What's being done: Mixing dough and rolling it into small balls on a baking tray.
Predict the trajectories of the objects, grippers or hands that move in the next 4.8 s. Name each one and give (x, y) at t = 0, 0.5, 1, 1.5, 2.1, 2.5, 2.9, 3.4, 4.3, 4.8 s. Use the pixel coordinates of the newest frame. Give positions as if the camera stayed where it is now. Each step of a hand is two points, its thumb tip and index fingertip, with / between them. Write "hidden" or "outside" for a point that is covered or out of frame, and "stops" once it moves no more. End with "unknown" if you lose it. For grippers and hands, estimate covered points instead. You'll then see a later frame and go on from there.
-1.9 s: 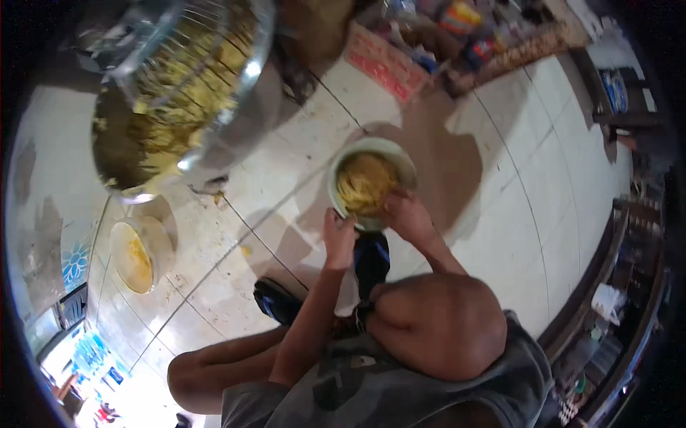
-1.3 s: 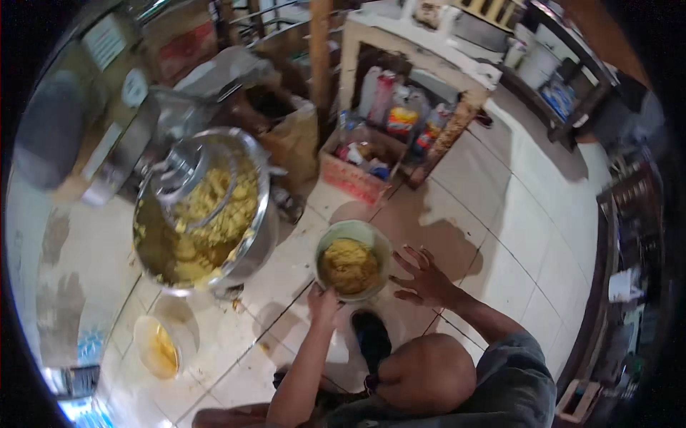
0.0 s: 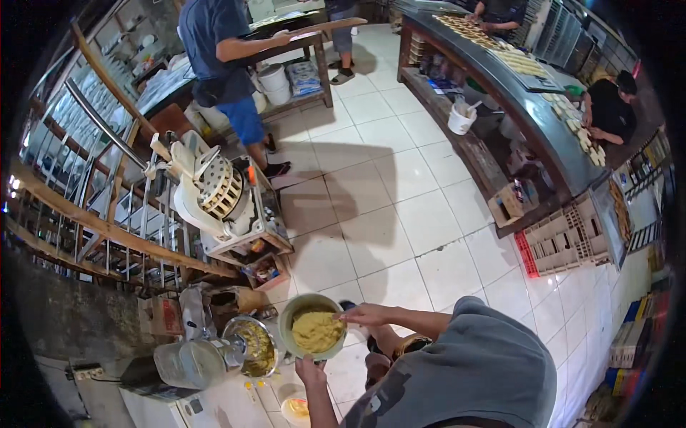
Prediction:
pale green bowl of yellow dough: (313, 327) (404, 315) (513, 310) (572, 323) (604, 323) (615, 311) (628, 299) (637, 281) (647, 261) (652, 247)
left hand: (310, 357)/(302, 347) (385, 336)/(384, 330) (495, 317)/(495, 311) (562, 318)/(562, 314) (602, 317)/(601, 316) (612, 305)/(612, 305) (625, 292)/(625, 292) (635, 277)/(634, 276) (645, 255)/(645, 255) (651, 247)/(651, 247)
right hand: (346, 319)/(343, 321) (456, 317)/(454, 313) (540, 328)/(542, 329) (575, 348)/(575, 349) (608, 357)/(606, 356) (630, 313)/(629, 313) (633, 305)/(633, 304) (643, 284)/(642, 284) (647, 261)/(649, 260) (653, 247)/(654, 246)

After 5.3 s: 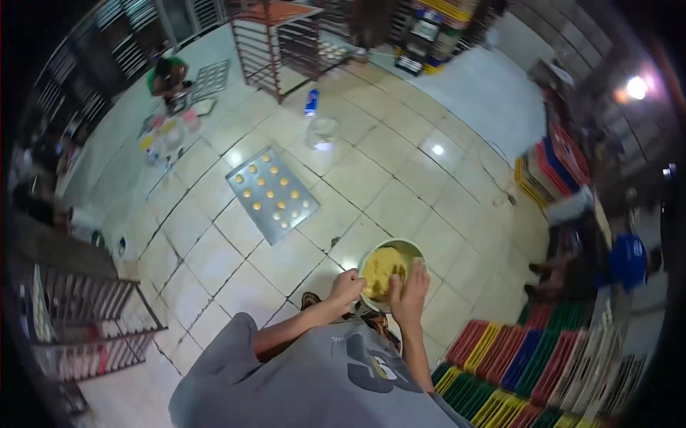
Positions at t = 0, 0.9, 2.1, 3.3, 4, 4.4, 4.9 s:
pale green bowl of yellow dough: (391, 274) (363, 117) (283, 143) (390, 156) (412, 181) (400, 200) (369, 209)
left hand: (343, 286)/(345, 281) (344, 159)/(343, 156) (312, 160)/(309, 165) (399, 149)/(397, 154) (415, 163)/(415, 167) (409, 185)/(409, 189) (400, 211)/(396, 214)
right hand: (386, 284)/(402, 266) (358, 143)/(354, 134) (314, 73)/(311, 72) (257, 137)/(259, 137) (283, 144)/(284, 144) (301, 125)/(302, 126) (307, 117)/(306, 119)

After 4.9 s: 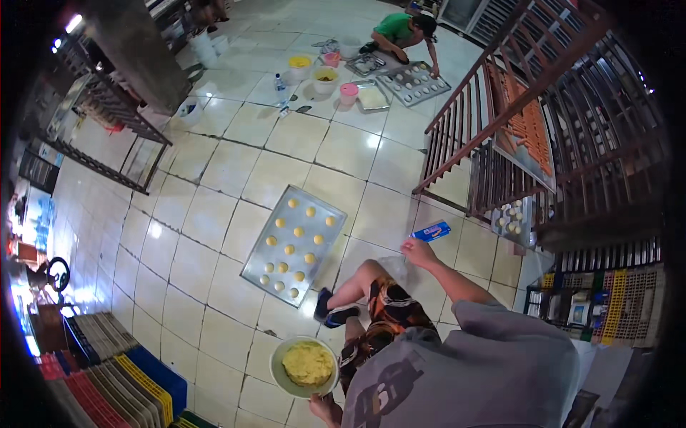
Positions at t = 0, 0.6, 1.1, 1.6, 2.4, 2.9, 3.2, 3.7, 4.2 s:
pale green bowl of yellow dough: (303, 367) (326, 316) (362, 213) (365, 190) (344, 191) stops
left hand: (314, 394)/(314, 388) (326, 349)/(324, 343) (357, 249)/(357, 247) (304, 284)/(302, 281) (307, 274)/(297, 271) (300, 269)/(291, 264) (303, 270)/(293, 266) (303, 267)/(300, 266) (293, 262)/(292, 266)
right hand: (401, 249)/(402, 247) (355, 278)/(356, 271) (394, 215)/(392, 210) (396, 208)/(398, 203) (372, 168)/(374, 169) (337, 121)/(333, 102) (334, 105)/(337, 88) (293, 157)/(292, 151) (312, 110)/(294, 119)

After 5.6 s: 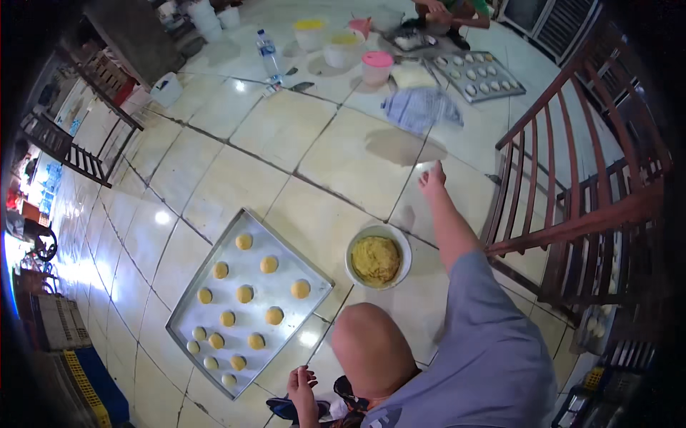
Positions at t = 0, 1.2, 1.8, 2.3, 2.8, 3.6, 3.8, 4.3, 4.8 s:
blue and white checked cloth: (421, 109) (375, 152) (317, 325) (327, 292) (319, 302) (337, 321) (328, 286) (341, 287) (322, 307)
left hand: (301, 369)/(308, 368) (288, 324)/(294, 318) (286, 261)/(289, 251) (316, 270)/(325, 259) (270, 272)/(274, 255) (326, 285)/(332, 271) (331, 286)/(342, 273) (349, 291)/(353, 285) (314, 306)/(330, 283)
right hand: (427, 162)/(426, 169) (410, 123)/(386, 113) (317, 314)/(312, 315) (339, 279)/(336, 283) (346, 282)/(350, 281) (346, 301)/(335, 288) (337, 288)/(334, 273) (340, 239)/(348, 253) (316, 279)/(311, 266)

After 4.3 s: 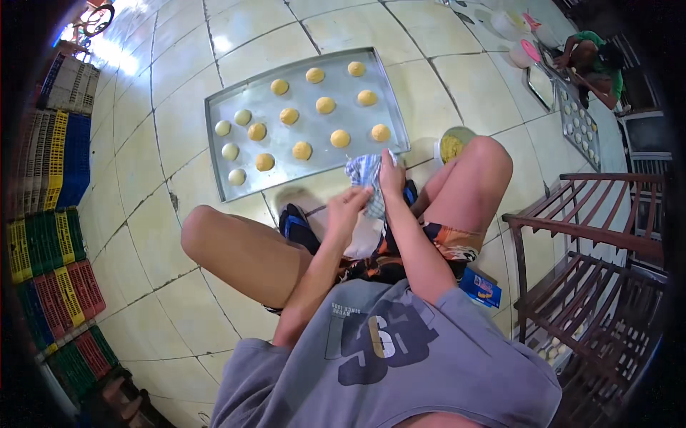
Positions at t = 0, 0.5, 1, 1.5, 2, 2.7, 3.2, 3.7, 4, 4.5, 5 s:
blue and white checked cloth: (367, 180) (363, 177) (259, 189) (318, 130) (454, 304) (472, 294) stops
small piece of yellow dough: hidden hidden hidden hidden hidden hidden hidden hidden (430, 201) (453, 183) (321, 195)
left hand: (364, 192)/(370, 191) (330, 182)/(355, 174) (234, 179)/(243, 166) (226, 195)/(254, 186) (151, 135)/(160, 132) (155, 149)/(164, 155) (166, 157)/(175, 167) (167, 161)/(176, 171) (171, 159)/(179, 169) (191, 157)/(204, 156) (269, 158)/(311, 125)
right hand: (383, 151)/(379, 168) (348, 161)/(350, 150) (245, 195)/(252, 182) (344, 74)/(345, 64) (459, 288)/(467, 290) (425, 204)/(429, 204) (423, 203)/(423, 197) (433, 203)/(433, 199) (431, 204)/(431, 199) (461, 189)/(457, 180) (337, 232)/(321, 205)

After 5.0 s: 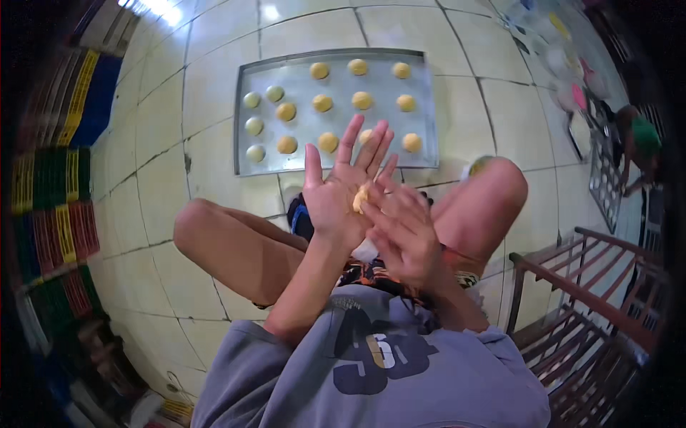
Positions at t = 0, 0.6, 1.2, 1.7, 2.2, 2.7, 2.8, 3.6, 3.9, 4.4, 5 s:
small piece of yellow dough: (361, 199) (356, 207) (351, 216) (364, 198) (408, 226) (383, 215) (376, 203) (365, 220) (368, 232) (375, 263) (369, 266)
white dough ball: (255, 154) (255, 154) (255, 154) (255, 154) (262, 165) (293, 170) (315, 172) (350, 218) (357, 234) (366, 264) (364, 264)
left hand: (313, 145)/(366, 120) (341, 153)/(368, 121) (284, 177)/(320, 132) (231, 186)/(256, 157) (278, 167)/(264, 161) (290, 163)/(294, 167) (304, 161)/(319, 161) (354, 204)/(357, 184) (379, 243)/(371, 202) (376, 286)/(382, 249) (378, 291)/(383, 244)
right hand: (369, 241)/(360, 211) (405, 236)/(390, 205) (374, 229)/(375, 195) (373, 201)/(363, 188) (413, 222)/(407, 215) (384, 215)/(383, 201) (378, 210)/(379, 190) (369, 236)/(378, 195) (380, 230)/(383, 182) (367, 240)/(361, 213) (366, 228)/(361, 207)

